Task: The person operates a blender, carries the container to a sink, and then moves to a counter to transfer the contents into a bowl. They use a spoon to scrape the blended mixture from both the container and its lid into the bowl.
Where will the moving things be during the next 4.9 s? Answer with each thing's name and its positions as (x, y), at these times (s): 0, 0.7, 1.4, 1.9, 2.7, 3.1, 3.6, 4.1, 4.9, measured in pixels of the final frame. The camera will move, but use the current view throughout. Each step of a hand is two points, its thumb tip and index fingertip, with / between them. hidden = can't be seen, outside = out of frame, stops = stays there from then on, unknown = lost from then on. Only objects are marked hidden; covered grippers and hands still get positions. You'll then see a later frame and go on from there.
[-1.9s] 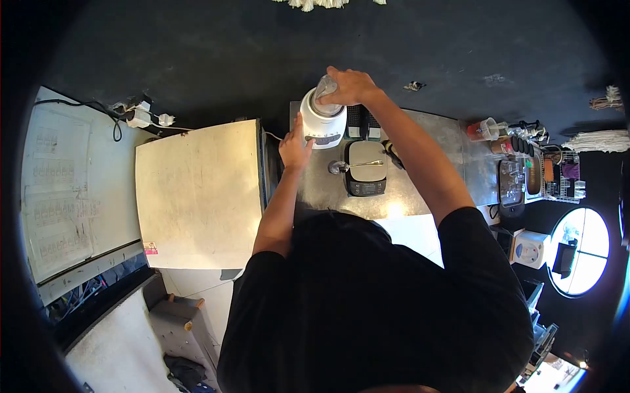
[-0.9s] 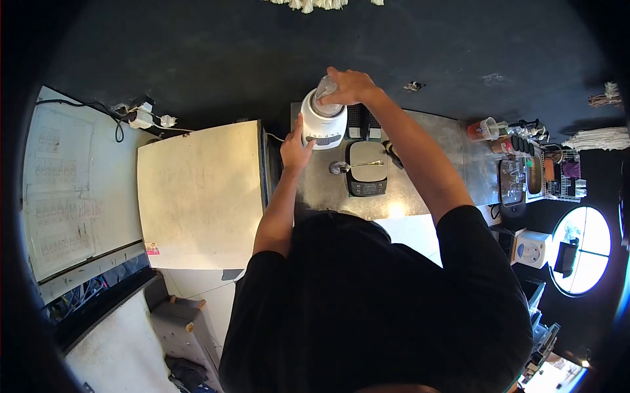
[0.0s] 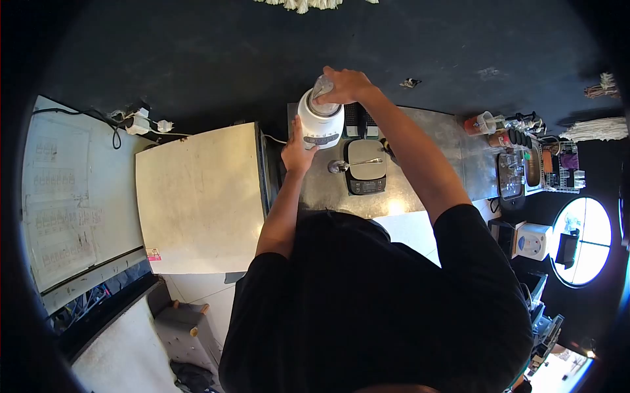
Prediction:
clear blender jar: (323, 94) (322, 95) (323, 94) (324, 94) (335, 102) (325, 96) stops
left hand: (316, 145)/(295, 115) (317, 145)/(296, 115) (318, 143)/(295, 116) (316, 145)/(297, 115) (352, 83)/(343, 84) (320, 74)/(317, 74) (317, 79)/(314, 80) (327, 75)/(322, 78) (328, 73)/(323, 78)
right hand: (317, 103)/(327, 72) (317, 104)/(327, 72) (318, 103)/(328, 72) (317, 106)/(333, 75) (311, 167)/(327, 142) (309, 169)/(326, 142) (315, 169)/(327, 141) (308, 171)/(328, 144) (303, 173)/(319, 142)

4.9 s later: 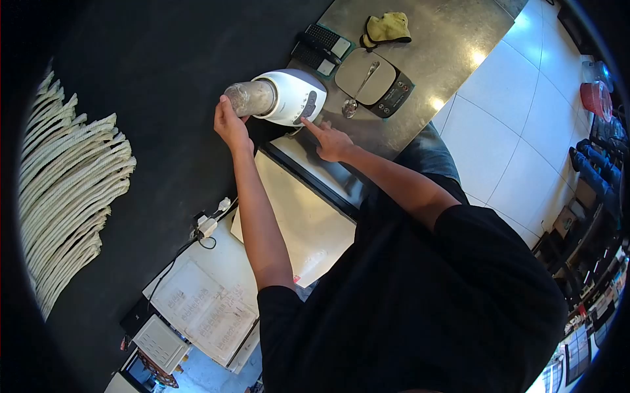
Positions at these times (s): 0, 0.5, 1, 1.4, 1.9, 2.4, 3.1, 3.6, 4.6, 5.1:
right hand: (320, 150)/(304, 116) (321, 152)/(306, 119) (320, 151)/(305, 117) (318, 152)/(300, 119) (322, 150)/(304, 117) (321, 161)/(299, 129) (321, 158)/(297, 125) (322, 157)/(298, 124) (324, 148)/(316, 109) (319, 148)/(315, 109)

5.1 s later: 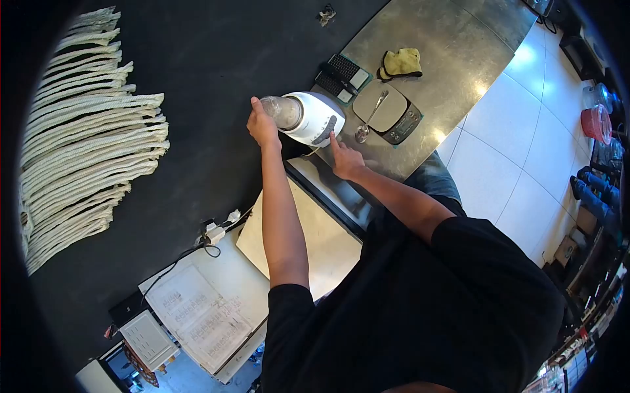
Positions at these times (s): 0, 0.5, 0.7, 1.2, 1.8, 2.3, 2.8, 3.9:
right hand: (334, 168)/(333, 132) (331, 168)/(335, 132) (328, 167)/(333, 132) (325, 166)/(334, 132) (323, 166)/(335, 132) (325, 168)/(333, 133) (320, 173)/(322, 138) (322, 175)/(322, 137)

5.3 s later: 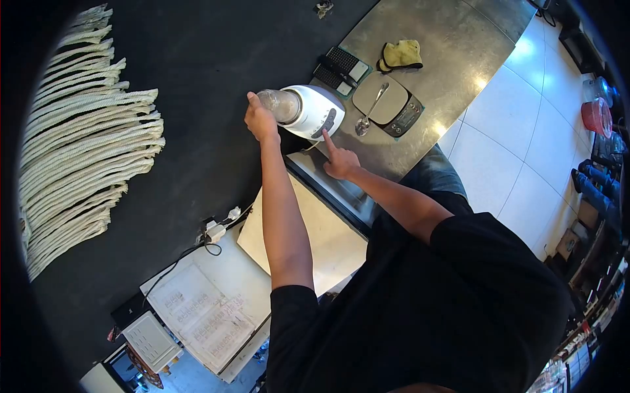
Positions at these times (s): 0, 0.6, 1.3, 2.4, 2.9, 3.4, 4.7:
clear blender jar: (280, 105) (279, 105) (279, 105) (280, 104) (277, 106) (276, 105) (270, 115)
left hand: (248, 94)/(260, 96) (248, 93)/(260, 96) (248, 93)/(259, 98) (249, 93)/(261, 95) (257, 96)/(263, 97) (262, 99)/(260, 99) (343, 137)/(319, 137)
right hand: (328, 166)/(326, 129) (328, 165)/(327, 129) (329, 164)/(333, 128) (323, 161)/(331, 124) (327, 162)/(335, 124) (338, 152)/(337, 119) (257, 112)/(250, 103)

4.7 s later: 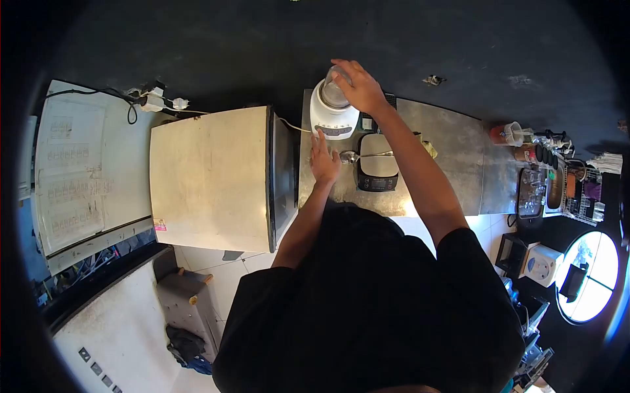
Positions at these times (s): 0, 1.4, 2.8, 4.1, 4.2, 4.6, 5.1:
left hand: (334, 151)/(319, 132) (346, 162)/(327, 133) (346, 163)/(333, 133) (344, 157)/(322, 132) (344, 156)/(322, 131) (325, 151)/(313, 136) (313, 148)/(298, 131)
right hand: (336, 75)/(336, 62) (335, 74)/(336, 62) (336, 75)/(335, 63) (337, 75)/(336, 63) (336, 75)/(336, 61) (329, 90)/(338, 65) (326, 90)/(336, 65)

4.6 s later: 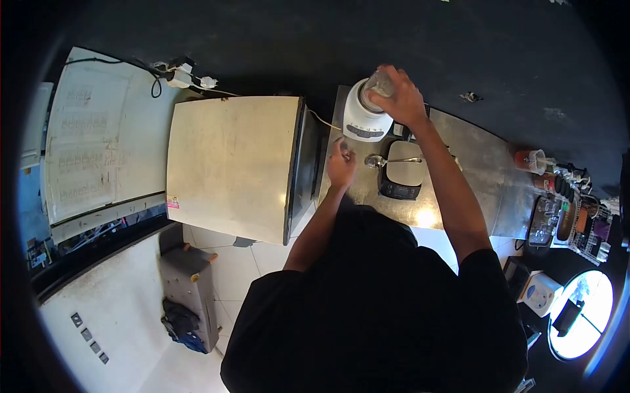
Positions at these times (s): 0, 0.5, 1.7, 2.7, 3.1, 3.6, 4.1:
left hand: (354, 152)/(343, 135) (341, 147)/(328, 126) (258, 106)/(263, 102) (195, 86)/(193, 86) (205, 101)/(200, 101) (357, 143)/(344, 119) (386, 68)/(383, 58)
right hand: (369, 93)/(381, 68) (366, 92)/(379, 68) (366, 88)/(378, 67) (372, 91)/(380, 69) (366, 89)/(379, 66) (377, 85)/(383, 65) (388, 79)/(393, 65)

